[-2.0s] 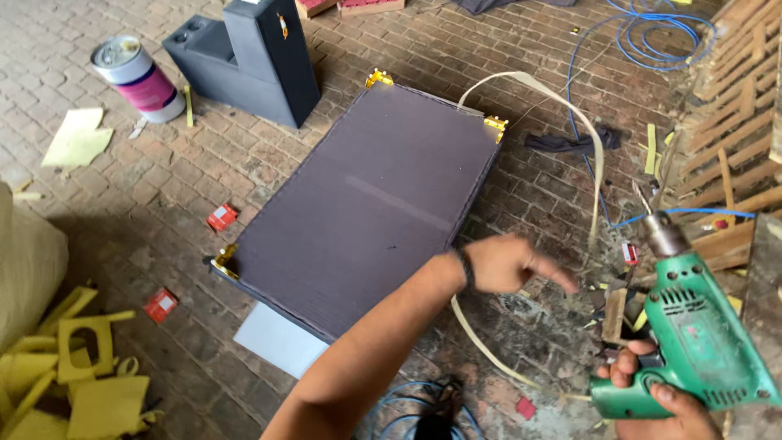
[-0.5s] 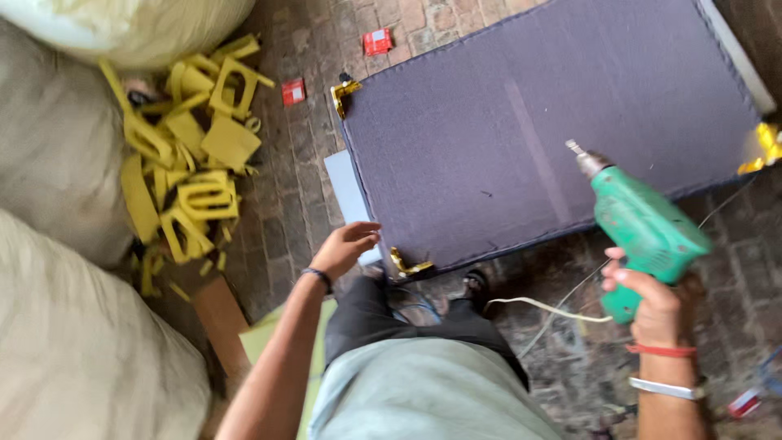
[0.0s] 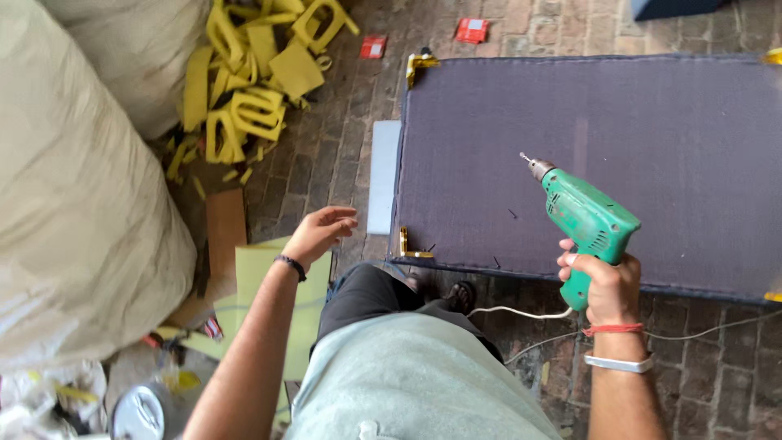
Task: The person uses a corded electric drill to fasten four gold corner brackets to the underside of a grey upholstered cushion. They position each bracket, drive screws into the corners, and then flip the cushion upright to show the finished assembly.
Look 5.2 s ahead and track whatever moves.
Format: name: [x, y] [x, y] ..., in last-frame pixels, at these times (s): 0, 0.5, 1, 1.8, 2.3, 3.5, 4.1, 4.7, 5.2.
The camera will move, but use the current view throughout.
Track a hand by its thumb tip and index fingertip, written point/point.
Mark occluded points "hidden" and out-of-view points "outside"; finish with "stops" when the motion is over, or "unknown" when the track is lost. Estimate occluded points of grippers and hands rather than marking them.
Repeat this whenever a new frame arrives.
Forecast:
green corded electric drill: [586, 220] [535, 222] [455, 262] [533, 259] [537, 246] [518, 246] stops
black screw: [512, 214] [512, 214] [512, 214] [512, 214] [512, 214] [512, 214] [474, 226] [439, 238] [434, 239]
left hand: [348, 226]/[354, 213] [339, 232]/[343, 223] [329, 225]/[336, 223] [409, 239]/[406, 230] [419, 211]/[426, 195] [422, 199]/[428, 190] [422, 198]/[428, 189] [421, 213]/[425, 208] [409, 230]/[417, 215]
right hand: [574, 254]/[571, 240] [541, 259]/[537, 248] [470, 307]/[480, 302] [515, 293]/[551, 284] [531, 272]/[548, 274] [479, 239]/[484, 234] [457, 241]/[454, 234] [443, 237]/[448, 227] [437, 236]/[441, 229]

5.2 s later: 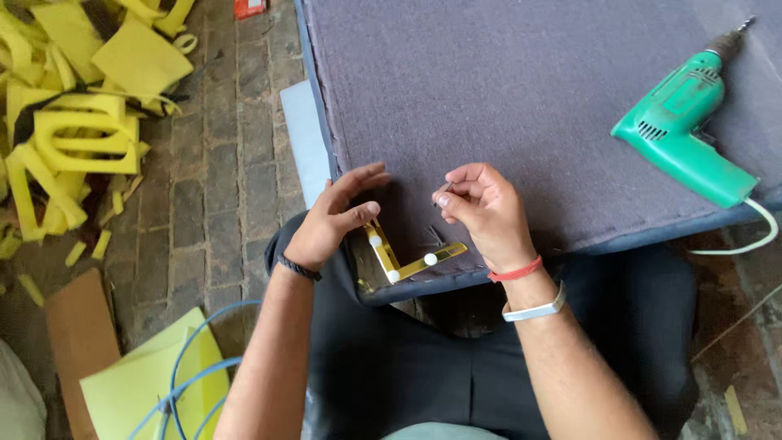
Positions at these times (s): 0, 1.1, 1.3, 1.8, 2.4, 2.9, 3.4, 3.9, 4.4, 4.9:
green corded electric drill: [674, 116] [681, 106] [672, 109] [572, 204] [568, 219] [605, 244] [611, 276] [626, 297] [633, 335] [614, 335]
gold L-shaped corner bracket: [400, 264] [400, 264] [400, 264] [400, 264] [400, 264] [400, 264] [400, 277] [402, 296] [398, 303] [395, 304]
black screw: [442, 193] [473, 172] [437, 153] [380, 72] [402, 113] [411, 166] [424, 206] [458, 270] [474, 305] [464, 304]
left hand: [377, 204]/[383, 168] [472, 178]/[483, 178] [436, 155]/[452, 150] [374, 67]/[391, 71] [398, 107]/[417, 107] [350, 222]/[361, 178] [370, 247]/[390, 248] [370, 265]/[388, 266] [370, 276]/[385, 272] [365, 276]/[380, 272]
right hand: [443, 196]/[447, 179] [628, 163]/[695, 139] [638, 182]/[647, 175] [568, 272]/[557, 226] [570, 277]/[552, 233] [626, 297]/[602, 249] [638, 345]/[611, 293] [648, 381]/[623, 337] [675, 397]/[642, 351] [683, 401]/[647, 356]

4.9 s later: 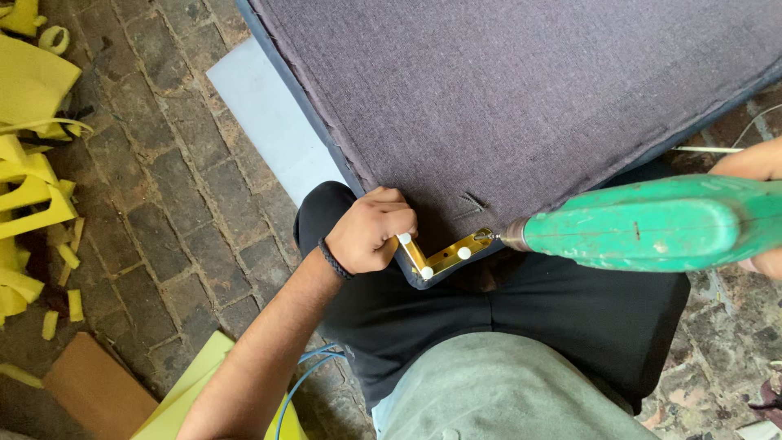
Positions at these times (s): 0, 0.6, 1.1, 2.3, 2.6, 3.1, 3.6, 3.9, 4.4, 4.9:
green corded electric drill: [648, 226] [633, 221] [625, 232] [661, 262] [615, 193] [606, 91] [551, 97] [554, 106] [586, 81] [520, 41]
gold L-shaped corner bracket: [433, 262] [432, 258] [433, 259] [426, 255] [422, 253] [416, 250] stops
black screw: [474, 199] [474, 199] [474, 199] [474, 199] [474, 199] [474, 199] [438, 176] [416, 163] [381, 141] [379, 156]
left hand: [390, 243]/[405, 236] [390, 241]/[407, 235] [395, 247]/[404, 235] [411, 251]/[414, 237] [404, 241]/[403, 231] [398, 215]/[407, 211] [452, 179]/[469, 175] [443, 171]/[451, 170] [386, 137]/[391, 127] [381, 148]/[387, 138]
right hand: [707, 261]/[669, 233] [707, 239]/[665, 221] [696, 245]/[674, 222] [701, 236]/[658, 210] [671, 190]/[634, 168] [665, 136]/[633, 100] [589, 150]/[565, 130] [590, 155]/[565, 135] [628, 137]/[595, 116] [586, 79]/[567, 67]

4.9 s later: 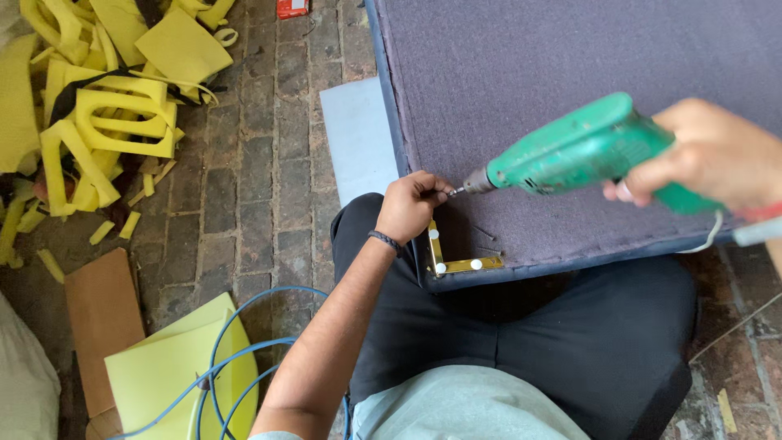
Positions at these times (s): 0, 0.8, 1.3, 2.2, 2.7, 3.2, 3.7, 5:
green corded electric drill: [580, 149] [446, 127] [437, 139] [441, 142] [445, 152] [453, 146] [468, 140] [617, 160]
black screw: [444, 193] [424, 212] [441, 195] hidden hidden hidden hidden hidden
left hand: [443, 195]/[451, 189] [400, 215]/[412, 216] [396, 124]/[424, 105] [429, 92]/[447, 96] [435, 102]/[452, 107] [444, 93]/[462, 104] [467, 86]/[478, 103] [487, 213]/[478, 195]
right hand: [626, 191]/[614, 180] [497, 141]/[504, 119] [497, 144]/[512, 133] [504, 141]/[511, 138] [505, 152]/[510, 151] [502, 158]/[509, 154] [512, 157]/[520, 156] [659, 203]/[642, 183]

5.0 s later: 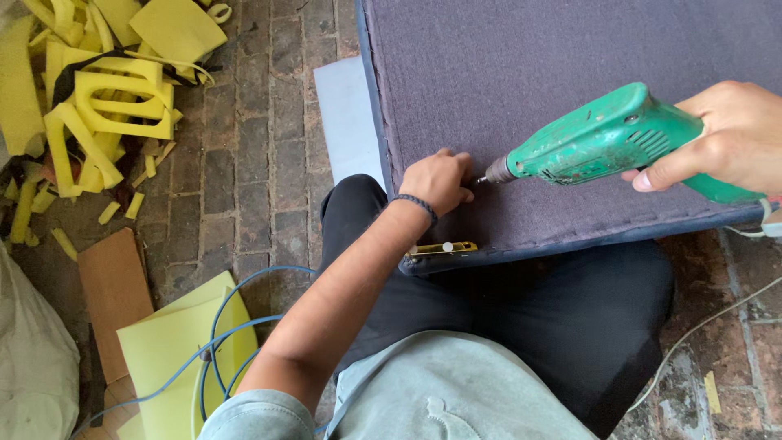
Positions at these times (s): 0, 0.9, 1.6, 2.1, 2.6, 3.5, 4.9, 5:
green corded electric drill: [599, 141] [571, 139] [495, 171] [491, 170] [489, 151] [484, 159] [614, 142] [626, 143]
black screw: hidden [439, 187] [413, 222] [414, 224] hidden hidden hidden hidden
left hand: [472, 194]/[463, 176] [439, 187]/[445, 188] [404, 218]/[411, 223] [406, 214]/[410, 223] [494, 86]/[478, 116] [481, 108]/[481, 124] [466, 237]/[466, 228] [469, 239]/[468, 232]
right hand: [637, 185]/[624, 164] [608, 184]/[605, 165] [541, 204]/[543, 180] [536, 203]/[540, 175] [518, 182]/[542, 177] [530, 186]/[550, 177] [657, 187]/[641, 175] [666, 189]/[645, 175]

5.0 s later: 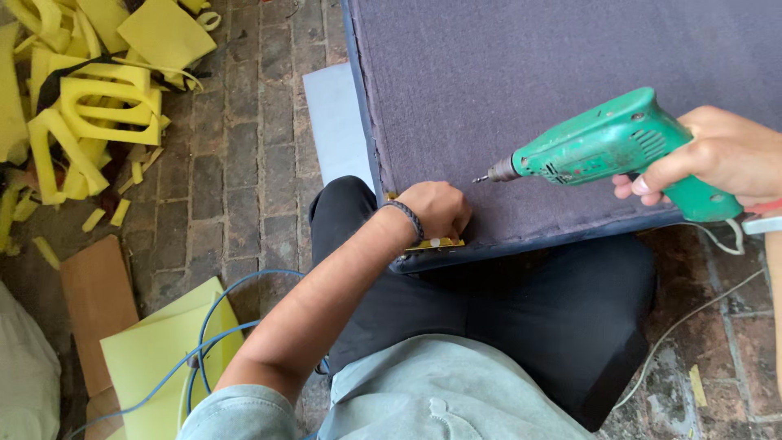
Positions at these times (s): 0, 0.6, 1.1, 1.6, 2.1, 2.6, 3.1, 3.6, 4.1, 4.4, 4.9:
green corded electric drill: [601, 143] [576, 125] [565, 128] [535, 153] [578, 176] [602, 213] [570, 188] [476, 150] [466, 148] [471, 153] [469, 157]
black screw: hidden [430, 185] [433, 192] [428, 237] [440, 246] [443, 251] [445, 254] [419, 232] [420, 232] hidden hidden
left hand: [456, 239]/[455, 232] [430, 188]/[431, 181] [429, 190]/[435, 186] [415, 231]/[424, 236] [426, 235]/[439, 244] [431, 248]/[440, 250] [434, 248]/[437, 252] [470, 69]/[467, 94] [450, 81]/[452, 105] [458, 91]/[456, 114] [453, 100]/[452, 124]
right hand: [639, 185]/[620, 173] [621, 166]/[598, 155] [613, 167]/[596, 155] [583, 188]/[586, 173] [625, 204]/[612, 187] [625, 236]/[620, 222] [606, 219]/[607, 208] [511, 168]/[537, 169] [505, 162]/[516, 166] [508, 172]/[520, 174] [507, 175]/[517, 178]

